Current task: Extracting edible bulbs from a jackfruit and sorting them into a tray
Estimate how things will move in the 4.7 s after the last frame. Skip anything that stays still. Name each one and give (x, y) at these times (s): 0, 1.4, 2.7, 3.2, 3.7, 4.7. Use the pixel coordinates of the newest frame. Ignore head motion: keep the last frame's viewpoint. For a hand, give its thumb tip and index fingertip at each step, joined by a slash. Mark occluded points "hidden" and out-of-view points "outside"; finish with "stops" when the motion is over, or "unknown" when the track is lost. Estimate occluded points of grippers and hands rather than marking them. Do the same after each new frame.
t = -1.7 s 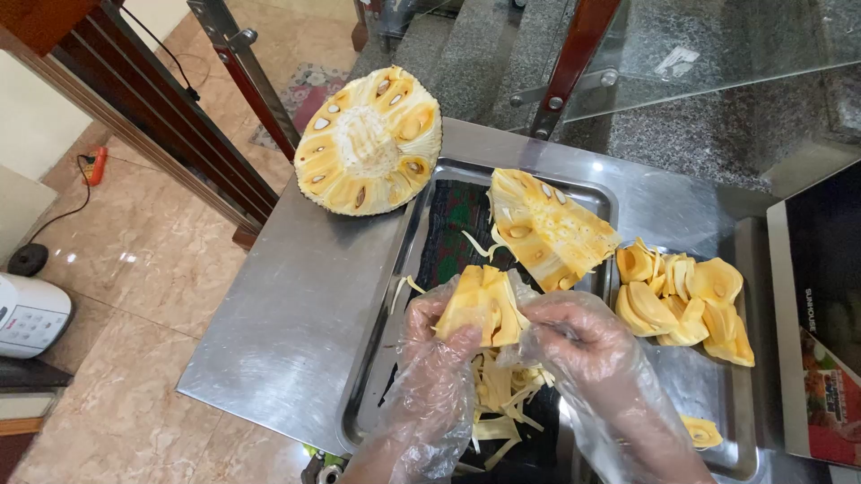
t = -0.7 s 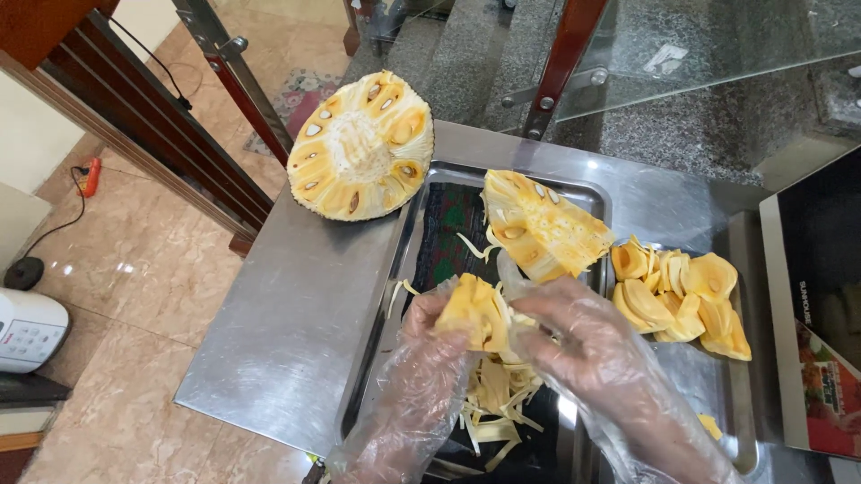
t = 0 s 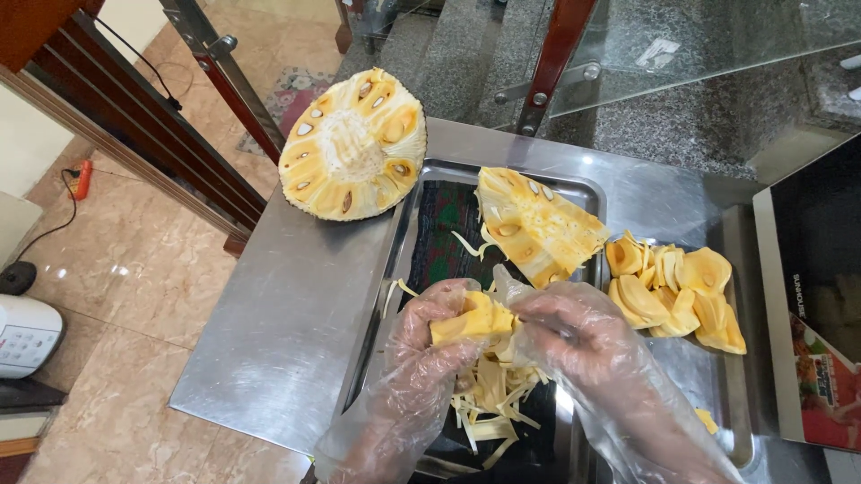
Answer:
yellow jackfruit bulb: (474, 320) (405, 284) (469, 312) stops
left hand: (474, 348)/(459, 320) (383, 297)/(404, 257) (452, 309)/(477, 270) (467, 331)/(472, 276) (483, 339)/(476, 274) (493, 340)/(481, 292)
right hand: (521, 337)/(518, 312) (521, 342)/(525, 342) (513, 333)/(515, 312) (503, 348)/(506, 322) (504, 347)/(508, 327) (510, 338)/(503, 339)

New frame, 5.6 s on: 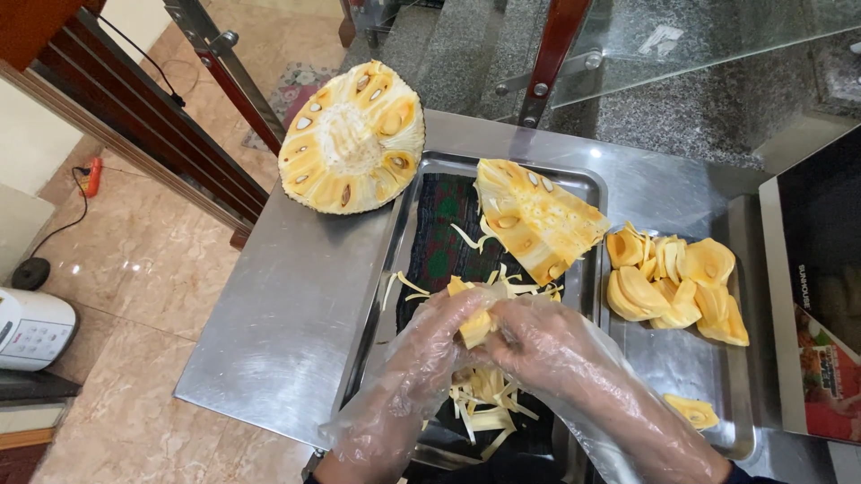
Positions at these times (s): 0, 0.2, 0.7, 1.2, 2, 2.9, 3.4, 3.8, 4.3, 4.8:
yellow jackfruit bulb: (471, 316) (474, 319) (456, 331) (417, 304) (390, 274) (433, 323) (435, 293) (484, 294) (520, 281) (594, 270)
left hand: (482, 289)/(509, 291) (491, 301)/(487, 298) (462, 344)/(479, 291) (390, 298)/(435, 247) (356, 262)/(392, 231) (421, 325)/(451, 286) (410, 275)/(439, 252) (455, 282)/(474, 253) (463, 248)/(455, 239) (412, 274)/(435, 246)
right hand: (500, 330)/(493, 322) (499, 332)/(512, 335) (551, 318)/(529, 316) (514, 327)/(501, 296) (515, 316)/(492, 307) (520, 327)/(510, 326) (521, 316)/(518, 284) (481, 329)/(483, 276) (528, 304)/(497, 260) (632, 262)/(579, 240)

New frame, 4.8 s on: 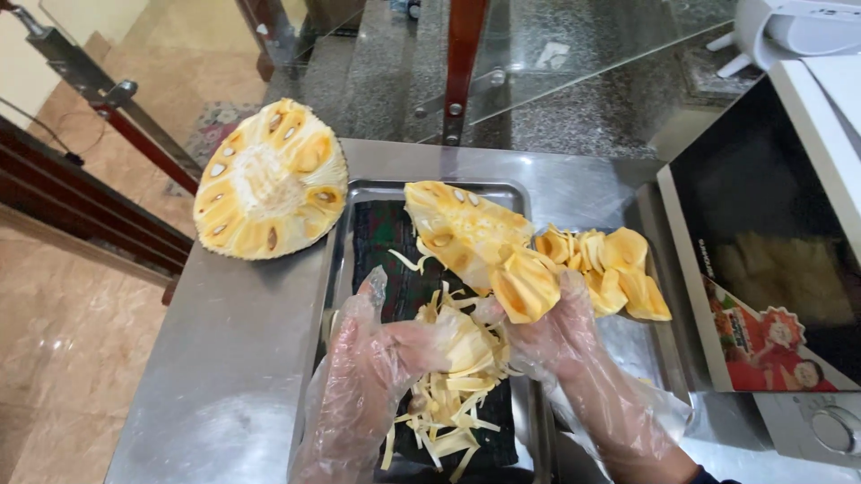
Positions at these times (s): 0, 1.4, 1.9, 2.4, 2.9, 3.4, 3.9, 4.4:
yellow jackfruit bulb: (525, 285) (652, 347) stops
pale jackfruit strip: hidden hidden hidden hidden (442, 347) (444, 324) (451, 322) (448, 316)
left hand: (348, 320)/(371, 283) (337, 328)/(316, 297) (319, 347)/(271, 315) (373, 360)/(368, 335) (444, 370)/(456, 350) (439, 343)/(444, 340) (452, 346)/(451, 342) (447, 331)/(448, 327)
right hand: (557, 272)/(508, 256) (648, 334)/(654, 304) (498, 348)/(490, 333) (472, 384)/(482, 380) (466, 346)/(466, 349) (459, 330)/(457, 331) (467, 323)/(468, 324) (468, 317)/(467, 313)

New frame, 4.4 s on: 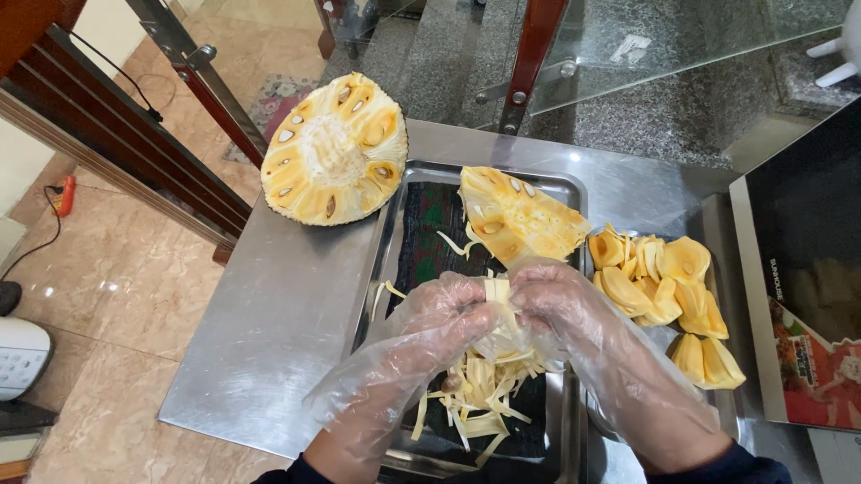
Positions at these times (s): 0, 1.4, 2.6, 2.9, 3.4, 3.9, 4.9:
pale jackfruit strip: (498, 296) (530, 280) (647, 324) (676, 335) stops
left hand: (501, 307)/(500, 305) (472, 282)/(467, 278) unknown
right hand: (515, 301)/(514, 297) (537, 292)/(546, 273) (711, 355)/(695, 348) (710, 335)/(708, 347) (581, 325)/(573, 292) (543, 326)/(536, 293) (535, 311)/(533, 281)

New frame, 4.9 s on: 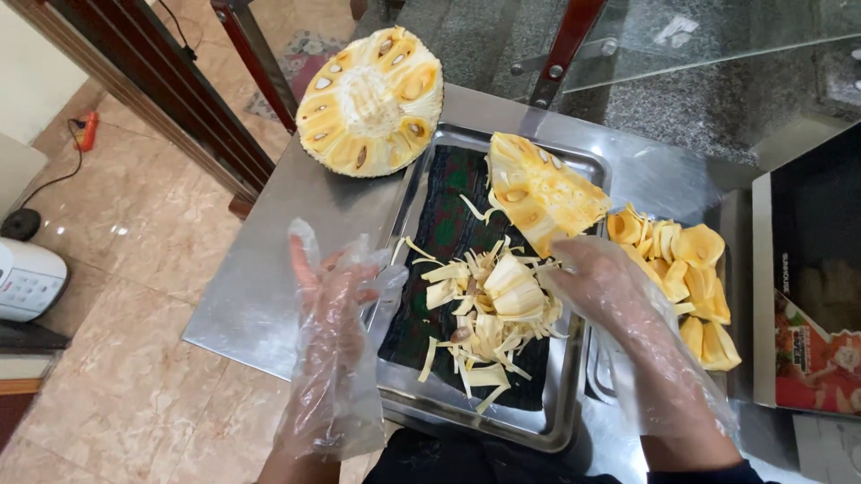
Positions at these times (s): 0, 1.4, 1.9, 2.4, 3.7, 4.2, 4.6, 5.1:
small fibrous jackfruit chunk: (514, 286) (510, 227) (521, 239) (519, 234) (511, 247) (507, 256) (484, 234) (506, 215)
left hand: (358, 266)/(289, 235) (520, 262)/(487, 194) (550, 293)/(519, 187) (504, 256)/(457, 184) (531, 243)/(514, 213) (499, 244)/(499, 236) (482, 224)/(487, 216) (520, 206)/(510, 177)
right hand: (548, 271)/(549, 244) (521, 275)/(550, 191) (529, 279)/(545, 183) (523, 258)/(559, 182) (546, 233)/(546, 213) (560, 251)/(550, 227) (571, 242)/(561, 232) (505, 312)/(501, 270)

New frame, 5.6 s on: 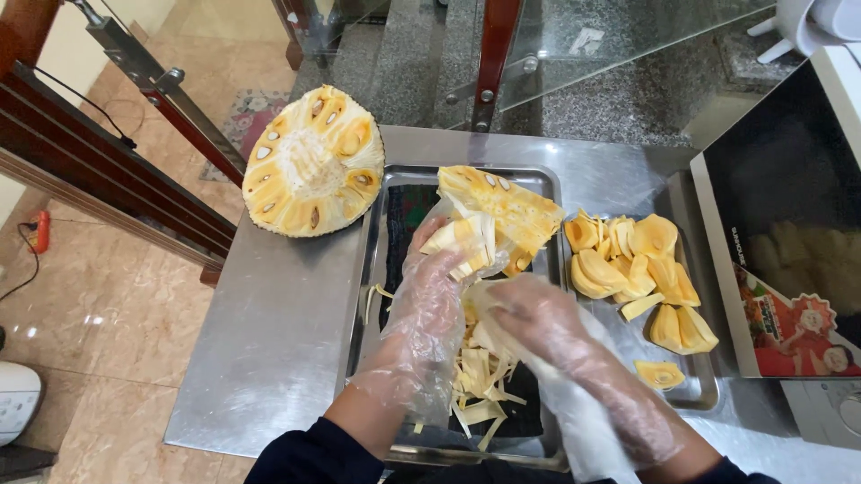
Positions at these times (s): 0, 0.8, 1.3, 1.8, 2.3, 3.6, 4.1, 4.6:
small fibrous jackfruit chunk: (463, 245) (512, 277) (514, 279) (500, 271) (486, 267) (466, 274) (460, 264) (473, 272)
left hand: (476, 255)/(450, 216) (533, 304)/(516, 244) (525, 297)/(512, 239) (514, 297)/(490, 234) (506, 290)/(470, 220) (457, 275)/(461, 244) (445, 261)/(450, 247) (475, 283)/(471, 241)
right hand: (489, 309)/(483, 283) (531, 275)/(531, 239) (541, 269)/(532, 249) (514, 274)/(507, 240) (531, 276)/(535, 228) (574, 278)/(577, 259) (495, 318)/(512, 282) (504, 277)/(504, 274)

